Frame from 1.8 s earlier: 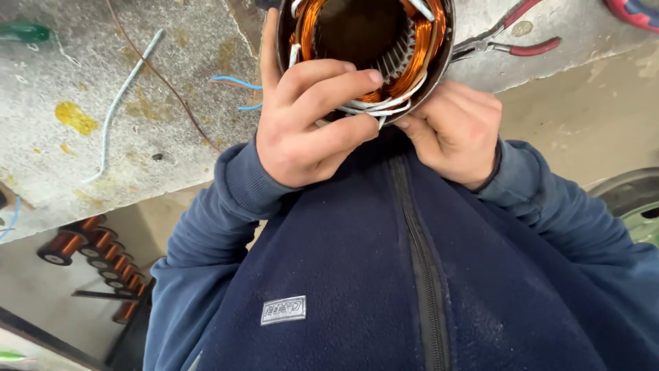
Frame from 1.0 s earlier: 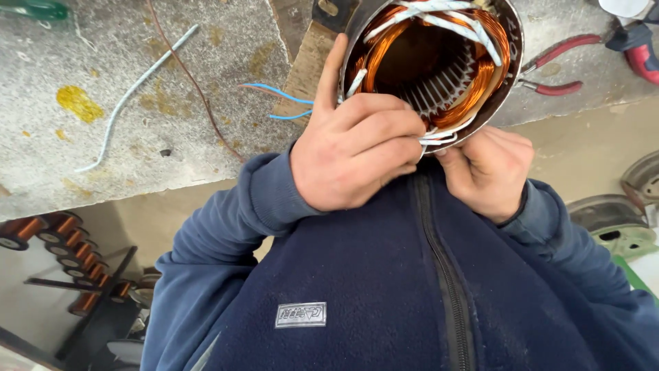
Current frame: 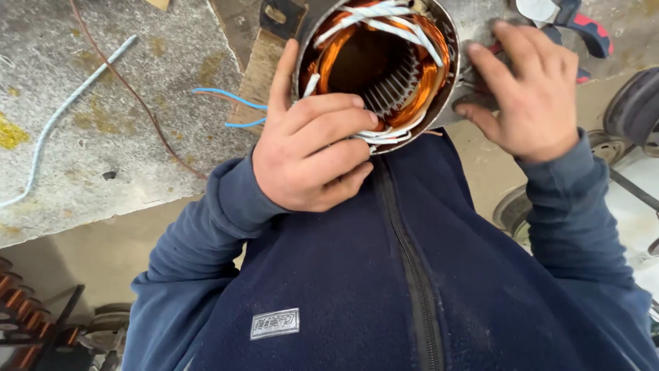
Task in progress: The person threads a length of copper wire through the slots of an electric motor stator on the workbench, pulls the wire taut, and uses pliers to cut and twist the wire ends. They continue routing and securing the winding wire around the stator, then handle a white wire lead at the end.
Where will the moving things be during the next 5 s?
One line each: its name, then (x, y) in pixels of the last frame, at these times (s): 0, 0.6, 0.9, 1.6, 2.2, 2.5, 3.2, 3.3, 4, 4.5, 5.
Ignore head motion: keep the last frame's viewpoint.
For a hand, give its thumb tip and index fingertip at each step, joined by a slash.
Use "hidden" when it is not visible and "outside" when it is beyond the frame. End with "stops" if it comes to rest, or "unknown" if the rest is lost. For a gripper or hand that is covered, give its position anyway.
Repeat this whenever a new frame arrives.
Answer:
motor stator with copper windings: (375, 70) (388, 70) (381, 67) (368, 50) (371, 54) (373, 55) (382, 60) (379, 58) (374, 59) (361, 56) (366, 62)
red-handled needle-nose pliers: (474, 77) (571, 120) (496, 149) (445, 127) (451, 126) (440, 149) (446, 133) (442, 136) (457, 139) (423, 131) (437, 134)
left hand: (361, 160)/(359, 152) (362, 148)/(366, 148) (363, 147)/(365, 149) (356, 149)/(354, 146) (358, 147)/(354, 147) (363, 144)/(364, 144) (367, 150)/(360, 149) (368, 152)/(359, 150) (362, 149)/(356, 148) (376, 148)/(364, 139) (375, 150)/(363, 140)
right hand: (471, 103)/(486, 52) (582, 143)/(568, 107) (517, 169)/(499, 139) (502, 134)/(498, 104) (508, 127)/(498, 113) (499, 151)/(465, 127) (513, 146)/(512, 136) (501, 146)/(510, 142) (516, 146)/(518, 140) (482, 132)/(475, 106) (505, 139)/(488, 117)

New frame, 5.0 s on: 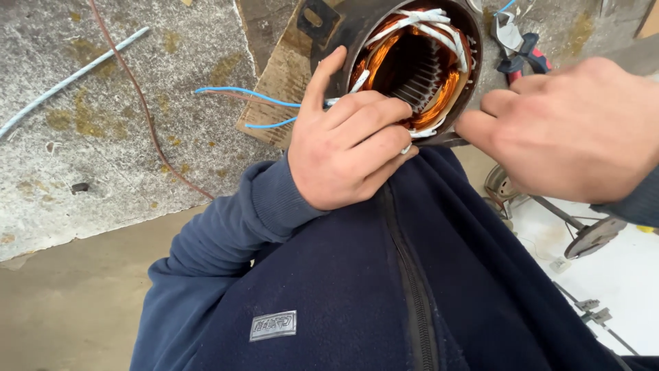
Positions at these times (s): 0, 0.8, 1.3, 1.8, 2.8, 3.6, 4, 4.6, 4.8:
motor stator with copper windings: (408, 67) (401, 63) (413, 76) (413, 67) (414, 107) (438, 108) (453, 108) stops
red-handled needle-nose pliers: (451, 139) (477, 171) (448, 159) (414, 150) hidden (410, 150) (428, 133) (436, 135) (435, 134)
left hand: (407, 149)/(402, 137) (406, 143)/(399, 127) (413, 156)/(411, 141) (390, 122)/(386, 112) (384, 73)/(378, 68) (413, 115)/(396, 126) (408, 121)/(391, 134) (411, 127)/(398, 136) (409, 126)/(391, 137)
right hand: (511, 144)/(495, 125) (491, 187)/(471, 163) (426, 160)/(433, 139) (414, 159)/(404, 131) unknown

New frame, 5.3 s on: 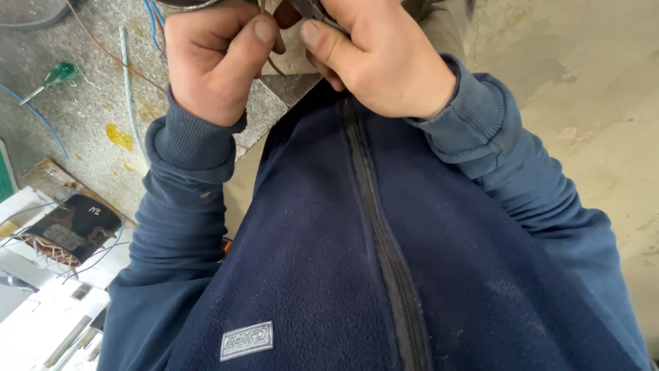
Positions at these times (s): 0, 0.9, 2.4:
left hand: (263, 24)/(274, 50) (267, 27)/(277, 49) (243, 28)/(258, 60)
right hand: (305, 31)/(296, 34) (306, 35)/(300, 50) (304, 26)/(278, 18)

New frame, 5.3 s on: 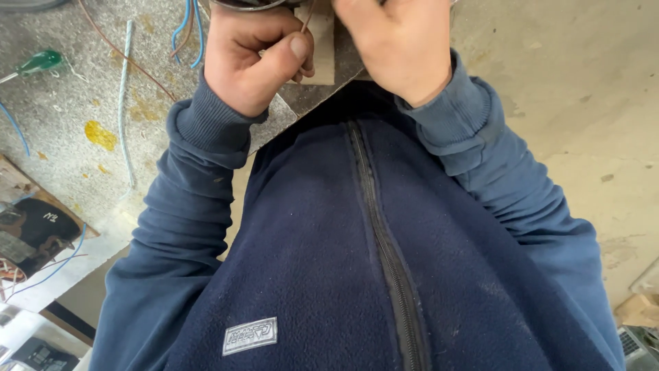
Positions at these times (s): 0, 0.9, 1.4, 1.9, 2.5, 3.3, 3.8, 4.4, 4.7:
motor stator with copper windings: (252, 4) (145, 11) (163, 37) outside (187, 7) (247, 4) outside (173, 2) outside
left hand: (299, 37)/(303, 65) (206, 104)/(184, 93) (194, 122)/(181, 112) (192, 78)/(170, 57) (190, 64)/(159, 48) (220, 52)/(202, 43) (227, 104)/(225, 98) (201, 110)/(203, 89) (200, 114)/(196, 91)
right hand: outside/(352, 6) outside (275, 91)/(295, 100) (261, 83)/(277, 102) (252, 92)/(276, 99) (260, 80)/(291, 88) (272, 114)/(285, 105) (284, 120)/(278, 107) (255, 108)/(251, 86)

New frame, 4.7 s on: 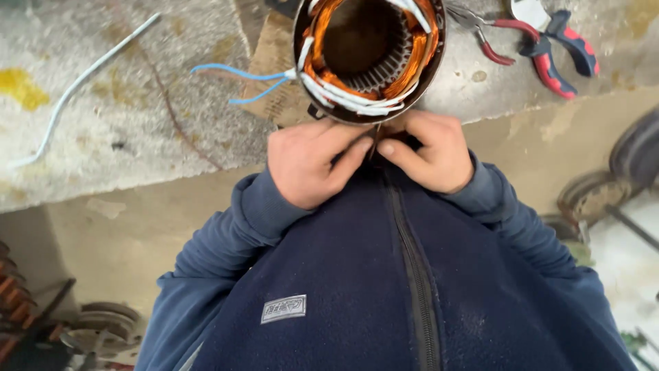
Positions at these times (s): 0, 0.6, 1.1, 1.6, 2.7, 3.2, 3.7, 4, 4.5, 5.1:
motor stator with copper windings: (369, 46) (388, 61) (384, 64) (375, 56) (350, 51) stops
long brown wire: (163, 91) (163, 91) (163, 91) (163, 91) (168, 55) (314, 212) (422, 66) (197, 192) (347, 154) (378, 155)
left hand: (368, 143)/(370, 124) (375, 110)/(378, 91) (376, 110)/(354, 106) (351, 110)/(352, 98) (170, 111)/(160, 100) (297, 184)/(276, 161) (367, 217)/(387, 215) (315, 196)/(337, 197) (329, 187)/(330, 164) (356, 195)/(362, 180)
right hand: (383, 147)/(385, 129) (388, 109)/(394, 118) (378, 109)/(394, 113) (380, 107)/(397, 114) (378, 139)/(388, 144) (337, 234)/(318, 200) (371, 222)/(366, 209) (422, 202)/(415, 192) (369, 153)/(367, 140) (374, 143)/(385, 141)

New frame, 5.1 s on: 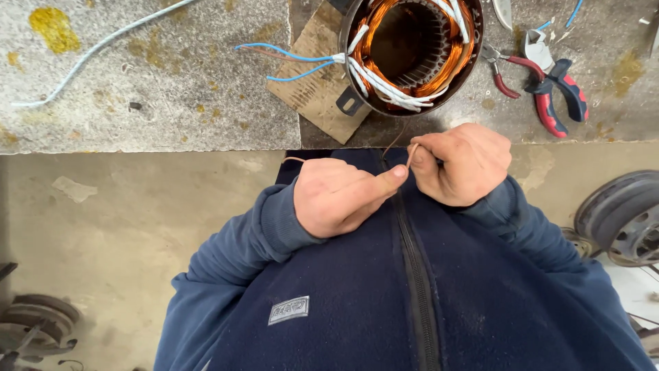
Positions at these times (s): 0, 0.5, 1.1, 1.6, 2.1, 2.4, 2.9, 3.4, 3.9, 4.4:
motor stator with copper windings: (412, 48) (415, 56) (399, 59) (390, 69) (380, 69) (378, 68) (378, 63) (383, 64) (371, 54) (388, 53)
long brown wire: (409, 160) (394, 146) (371, 197) (373, 161) (365, 153) (366, 147) (251, 172) (260, 176) (246, 154) hidden
left hand: (388, 193)/(403, 173) (362, 164)/(376, 151) (352, 210)/(366, 204) (361, 180)/(360, 165) (358, 168)/(359, 157) (360, 163)/(358, 148) (352, 159)/(354, 138) (350, 156)/(350, 131) (364, 131)/(362, 105) (366, 108)/(371, 93)
right hand: (410, 143)/(423, 142) (389, 146)/(401, 135) (398, 135)/(396, 144) (394, 143)/(390, 149) (388, 144)/(386, 147) (387, 142)/(385, 146) (387, 138)/(384, 144) (390, 140)/(386, 145) (383, 132)/(379, 139) (390, 118)/(384, 127)

